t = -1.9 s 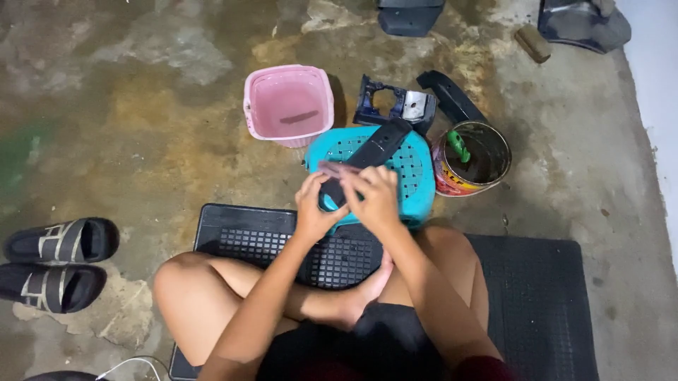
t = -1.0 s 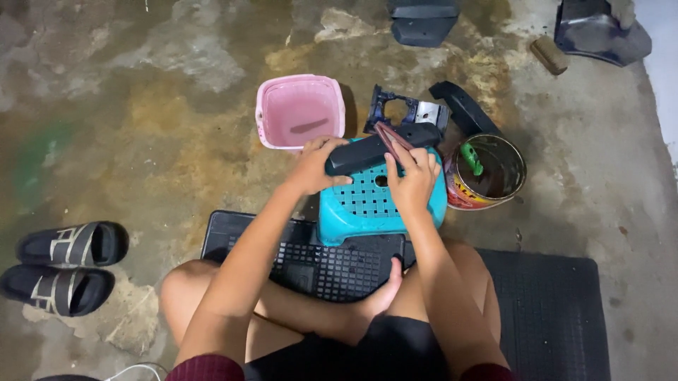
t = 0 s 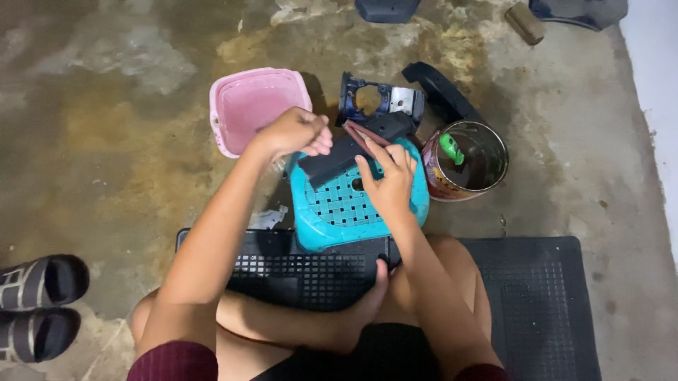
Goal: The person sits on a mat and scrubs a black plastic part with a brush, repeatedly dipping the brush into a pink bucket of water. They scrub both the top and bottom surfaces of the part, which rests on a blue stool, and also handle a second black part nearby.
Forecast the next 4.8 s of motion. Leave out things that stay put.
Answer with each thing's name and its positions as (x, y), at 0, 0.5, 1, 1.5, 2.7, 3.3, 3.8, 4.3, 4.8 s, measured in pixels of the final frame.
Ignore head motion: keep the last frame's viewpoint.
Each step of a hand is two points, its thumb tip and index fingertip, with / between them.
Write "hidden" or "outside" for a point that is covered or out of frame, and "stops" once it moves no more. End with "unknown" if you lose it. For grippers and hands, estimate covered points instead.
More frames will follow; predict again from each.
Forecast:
long curved black plastic part: (356, 148) (359, 143) (355, 152) (345, 166) (361, 182) (360, 178) (358, 180) (361, 175) (363, 177)
reddish-brown sanding block: (364, 139) (365, 141) (401, 167) (393, 174) (395, 175) (385, 175) (371, 175) (355, 198) (345, 210)
left hand: (328, 118)/(333, 138) (356, 172)/(343, 124) (341, 189)/(323, 153) (334, 204)/(300, 162) (347, 216)/(323, 185) (347, 217)/(322, 193) (345, 217)/(321, 195) (343, 217)/(322, 195) (336, 216)/(322, 197)
right hand: (358, 158)/(367, 143) (364, 157)/(365, 145) (388, 166)/(385, 173) (379, 174)/(384, 175) (400, 184)/(391, 164) (400, 179)/(385, 162) (384, 185)/(366, 163) (371, 208)/(345, 188) (363, 217)/(337, 201)

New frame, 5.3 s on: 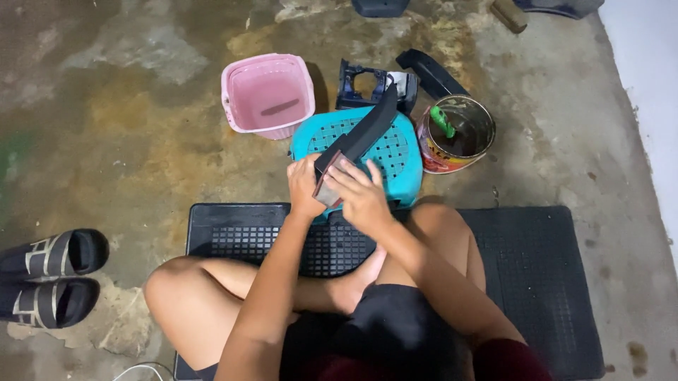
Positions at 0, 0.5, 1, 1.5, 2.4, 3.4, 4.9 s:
reddish-brown sanding block: (334, 181) (341, 166) (361, 151) (334, 184) (338, 174) (342, 166) (330, 188)
right hand: (349, 191)/(323, 180) (359, 175)/(338, 159) (371, 162)/(355, 146) (346, 193)/(323, 184) (351, 184)/(328, 171) (352, 174)/(334, 163) (342, 195)/(322, 187)

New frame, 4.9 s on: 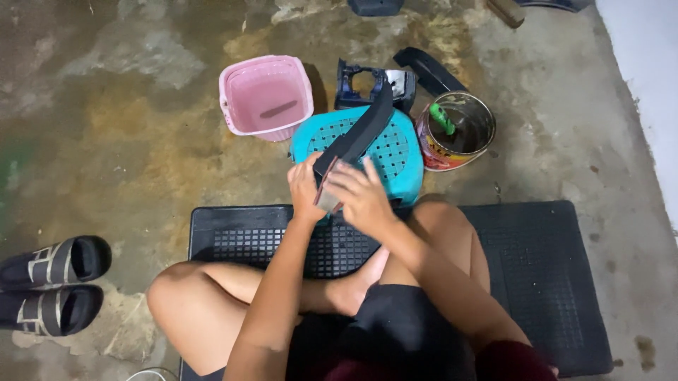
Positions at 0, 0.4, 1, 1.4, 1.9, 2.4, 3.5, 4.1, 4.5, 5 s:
reddish-brown sanding block: (333, 187) (354, 162) (341, 176) (339, 170) (360, 160) (358, 166) (349, 173) (335, 184) (356, 158) (352, 167)
left hand: (335, 176)/(320, 155) (340, 178)/(322, 152) (339, 176)/(324, 152) (346, 181)/(319, 152) (349, 176)/(323, 154) (342, 174)/(323, 152) (341, 177)/(324, 152) (339, 173)/(322, 152) (345, 178)/(323, 154) (347, 179)/(325, 154)
right hand: (345, 194)/(324, 186) (361, 174)/(340, 165) (352, 185)/(333, 175) (365, 172)/(346, 164) (376, 163)/(355, 154) (372, 164)/(352, 163) (351, 181)/(335, 172) (341, 196)/(322, 186) (358, 173)/(342, 154) (353, 178)/(341, 161)

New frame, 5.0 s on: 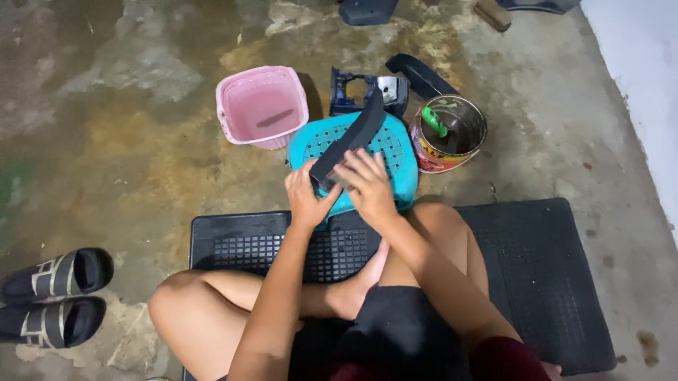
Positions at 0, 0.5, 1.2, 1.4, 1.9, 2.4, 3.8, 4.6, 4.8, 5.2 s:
long curved black plastic part: (353, 138) (351, 138) (351, 139) (354, 138) (352, 136) (350, 141) (344, 151) stops
reddish-brown sanding block: (344, 173) (339, 174) (330, 184) (358, 154) (339, 168) (331, 194) (335, 165) (346, 147) (322, 181) (315, 190)
left hand: (340, 184)/(318, 161) (339, 189)/(315, 161) (324, 179)/(313, 162) (336, 182)/(315, 158) (336, 186)/(315, 160) (329, 185)/(312, 163) (340, 196)/(306, 167) (333, 189)/(308, 169) (337, 206)/(309, 171) (325, 190)/(309, 173)
right hand: (346, 183)/(334, 167) (339, 184)/(321, 177) (328, 196)/(312, 186) (358, 165)/(350, 146) (340, 190)/(323, 174) (340, 204)/(314, 196) (334, 181)/(324, 160) (337, 170)/(335, 142) (319, 206)/(310, 180) (311, 221)/(299, 194)

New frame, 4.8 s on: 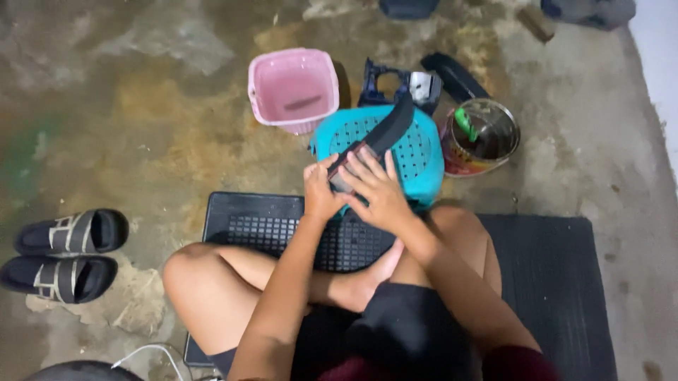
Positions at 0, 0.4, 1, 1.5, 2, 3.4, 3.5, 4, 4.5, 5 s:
long curved black plastic part: (374, 143) (372, 142) (359, 149) (344, 147) (347, 156) (372, 147) (372, 146) (366, 157) (367, 163) (365, 166)
reddish-brown sanding block: (349, 173) (340, 181) (356, 153) (330, 170) (361, 142) (382, 144) (364, 163) (410, 114) (385, 148) (401, 126)
left hand: (360, 200)/(335, 161) (348, 183)/(334, 163) (348, 191)/(319, 162) (334, 194)/(311, 164) (333, 192)/(311, 167) (355, 184)/(330, 158) (350, 184)/(329, 157) (354, 191)/(328, 168) (348, 199)/(325, 172) (349, 199)/(325, 171)
right hand: (342, 197)/(337, 170) (332, 211)/(324, 183) (347, 176)/(338, 151) (327, 202)/(321, 175) (352, 158)/(349, 136) (365, 158)/(367, 141) (351, 182)/(347, 164) (397, 123)/(399, 113) (367, 157)/(373, 150) (395, 139)/(396, 127)

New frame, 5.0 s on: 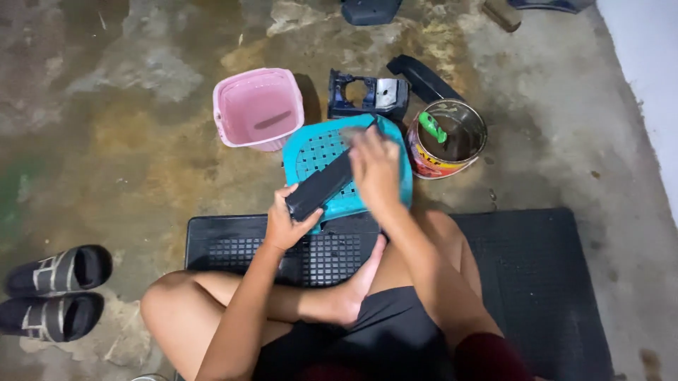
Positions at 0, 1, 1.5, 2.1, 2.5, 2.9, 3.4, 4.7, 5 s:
reddish-brown sanding block: (358, 135) (354, 138) (323, 186) (314, 182) (322, 171) (348, 141) (323, 170) (359, 149) (344, 160)
right hand: (353, 149)/(354, 137) (350, 147)/(353, 136) (318, 196)/(313, 184) (313, 199)/(308, 181) (316, 187)/(312, 176) (346, 147)/(343, 144) (325, 178)/(318, 170) (350, 156)/(354, 147) (335, 168)/(335, 162)

